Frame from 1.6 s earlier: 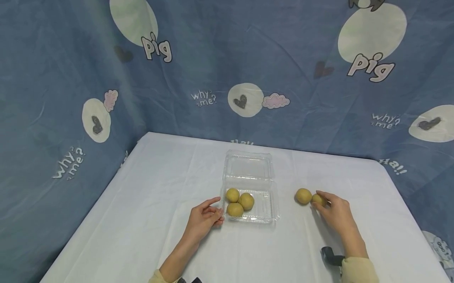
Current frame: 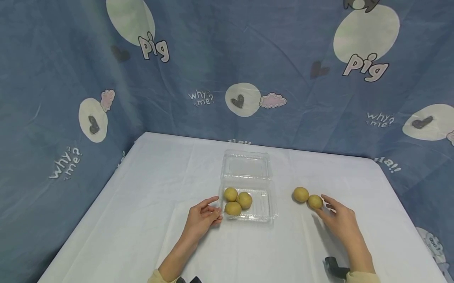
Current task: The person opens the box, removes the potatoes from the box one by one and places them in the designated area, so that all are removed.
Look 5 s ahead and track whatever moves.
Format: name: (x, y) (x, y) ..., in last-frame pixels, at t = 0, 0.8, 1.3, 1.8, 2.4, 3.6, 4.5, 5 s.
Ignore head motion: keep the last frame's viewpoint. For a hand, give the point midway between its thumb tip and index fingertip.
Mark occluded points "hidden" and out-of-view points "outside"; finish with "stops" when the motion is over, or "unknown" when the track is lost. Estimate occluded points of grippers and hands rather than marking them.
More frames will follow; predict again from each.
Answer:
right hand: (311, 201) (303, 206) (293, 206) (283, 202) (264, 200) (242, 201) (236, 198) (235, 198)

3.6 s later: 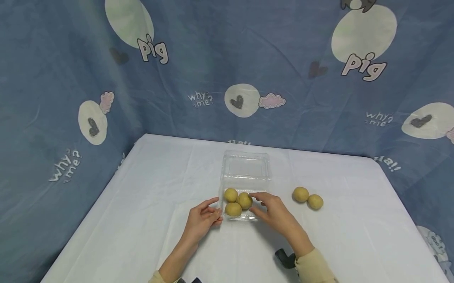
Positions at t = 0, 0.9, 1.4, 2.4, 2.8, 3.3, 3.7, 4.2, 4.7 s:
yellow potato: (244, 201) (245, 201) (244, 201) (246, 201) (248, 201) (251, 202) (252, 202) (254, 201) (258, 202)

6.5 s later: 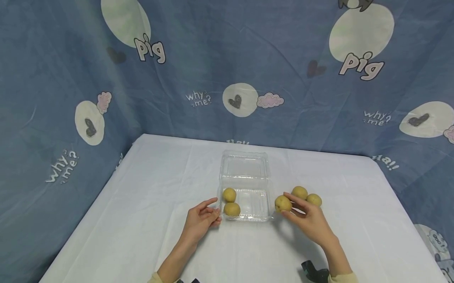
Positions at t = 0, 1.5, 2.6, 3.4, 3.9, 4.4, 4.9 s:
yellow potato: (283, 204) (298, 211) stops
right hand: (275, 203) (290, 209) (294, 209) (298, 211) (289, 215) (275, 214) (264, 214)

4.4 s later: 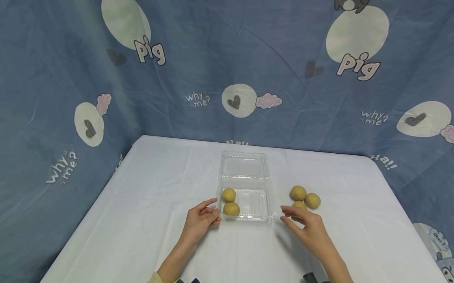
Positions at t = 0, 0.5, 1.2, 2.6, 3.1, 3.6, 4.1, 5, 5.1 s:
yellow potato: (231, 209) (231, 209) (231, 209) (231, 209) (231, 209) (230, 209) (234, 206) (240, 204) (241, 205)
right hand: (275, 214) (264, 214) (250, 210) (227, 205) (224, 206) (220, 206) (224, 204) (230, 203) (231, 203)

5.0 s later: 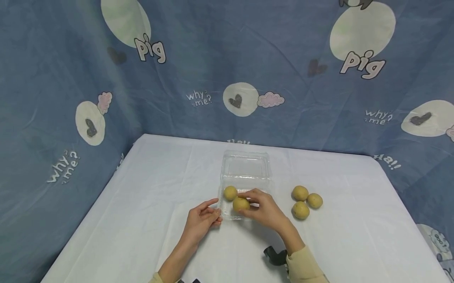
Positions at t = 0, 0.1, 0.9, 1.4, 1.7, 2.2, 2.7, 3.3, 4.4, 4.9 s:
yellow potato: (241, 204) (242, 205) (251, 208) (256, 210) (258, 211) (262, 213) (271, 216) (281, 219) (298, 222) (300, 225)
right hand: (231, 203) (232, 203) (240, 207) (245, 210) (247, 210) (252, 212) (259, 214) (270, 218) (286, 221) (290, 223)

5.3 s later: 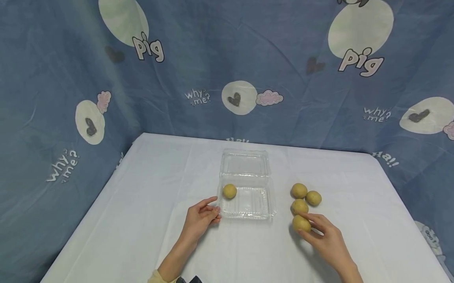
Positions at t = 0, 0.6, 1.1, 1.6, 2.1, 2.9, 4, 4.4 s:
yellow potato: (302, 224) (309, 224) (316, 222) (318, 219) (318, 216) stops
right hand: (291, 221) (300, 221) (307, 219) (308, 216) (308, 213) (308, 209) (315, 210) (317, 211)

